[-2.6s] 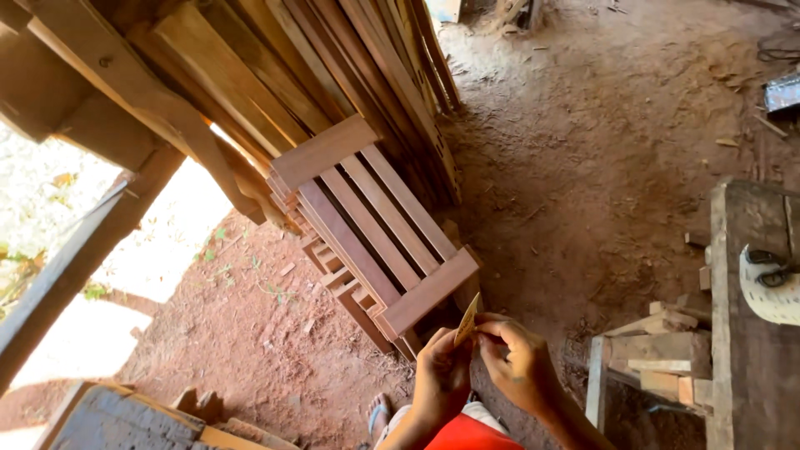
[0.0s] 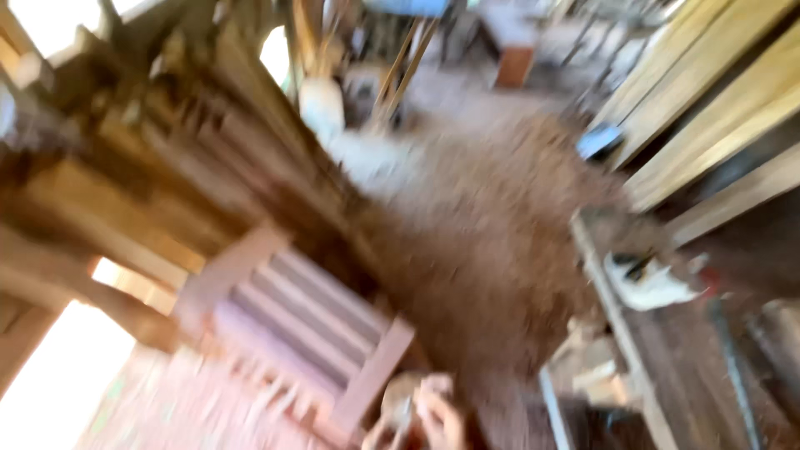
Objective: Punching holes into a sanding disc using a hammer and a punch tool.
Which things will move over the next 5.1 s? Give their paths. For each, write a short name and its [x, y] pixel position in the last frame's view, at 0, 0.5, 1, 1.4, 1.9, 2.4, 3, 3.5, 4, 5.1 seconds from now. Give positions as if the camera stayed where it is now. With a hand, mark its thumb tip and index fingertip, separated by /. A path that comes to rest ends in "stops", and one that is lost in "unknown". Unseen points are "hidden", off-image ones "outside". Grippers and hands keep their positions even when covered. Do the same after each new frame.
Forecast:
round tan sanding disc with metal center bolt: [402, 402] [408, 396] [417, 391] [420, 392] [408, 400] [397, 393] [396, 387] [402, 389] [407, 394] [396, 393]
left hand: [410, 423]/[411, 414] [419, 415]/[424, 412] [426, 410]/[431, 406] [424, 417]/[429, 407] [407, 422]/[407, 403] [401, 420]/[402, 407] [405, 411]/[411, 402] [412, 411]/[416, 401] [415, 422]/[419, 411] [407, 414]/[409, 406]
right hand: [423, 408]/[418, 391] [430, 409]/[423, 392] [432, 409]/[431, 399] [421, 407]/[432, 404] [424, 390]/[426, 371] [415, 402]/[413, 384] [419, 403]/[409, 388] [421, 402]/[417, 392] [414, 406]/[421, 399] [416, 407]/[407, 389]

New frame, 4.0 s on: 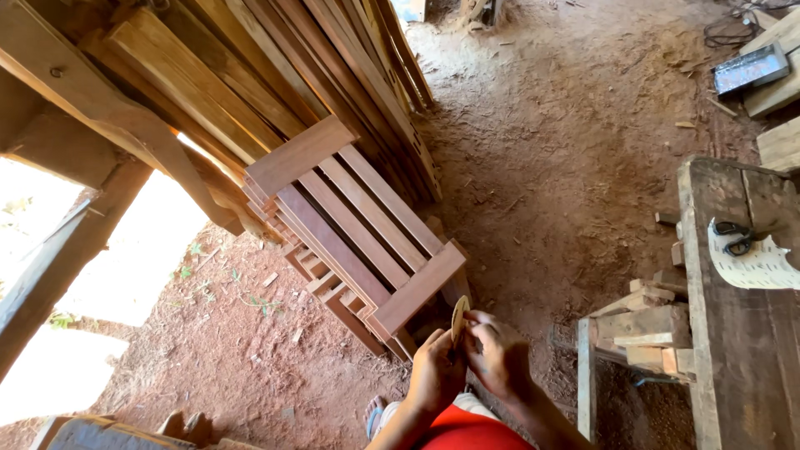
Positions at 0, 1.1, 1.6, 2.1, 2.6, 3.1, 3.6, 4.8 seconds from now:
right hand: [464, 335]/[472, 331] [467, 337]/[462, 318] [469, 337]/[467, 323] [461, 344]/[461, 329] [478, 326]/[469, 311] [477, 335]/[462, 305] [472, 351]/[459, 312] [475, 336]/[465, 307]

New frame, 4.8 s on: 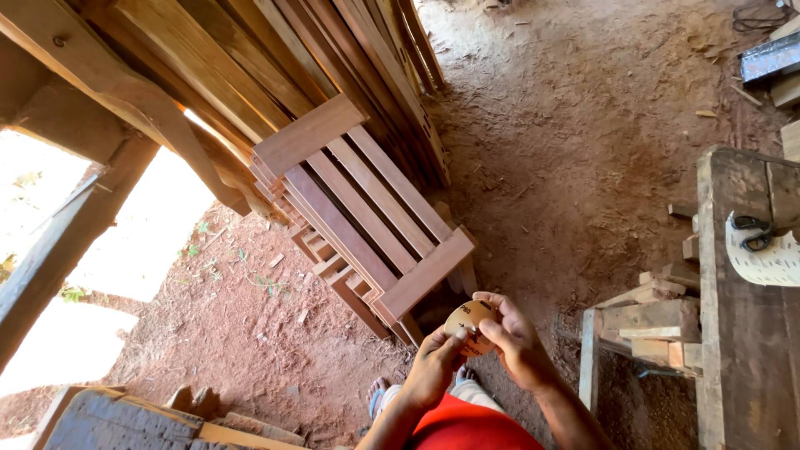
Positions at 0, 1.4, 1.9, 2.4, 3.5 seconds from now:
left hand: [462, 333]/[471, 337] [453, 335]/[462, 338] [452, 332]/[465, 335] [453, 352]/[454, 345] [454, 348]/[464, 340]
right hand: [482, 327]/[474, 298] [475, 326]/[465, 310] [483, 313]/[463, 312] [475, 332]/[460, 307] [480, 340]/[468, 303]

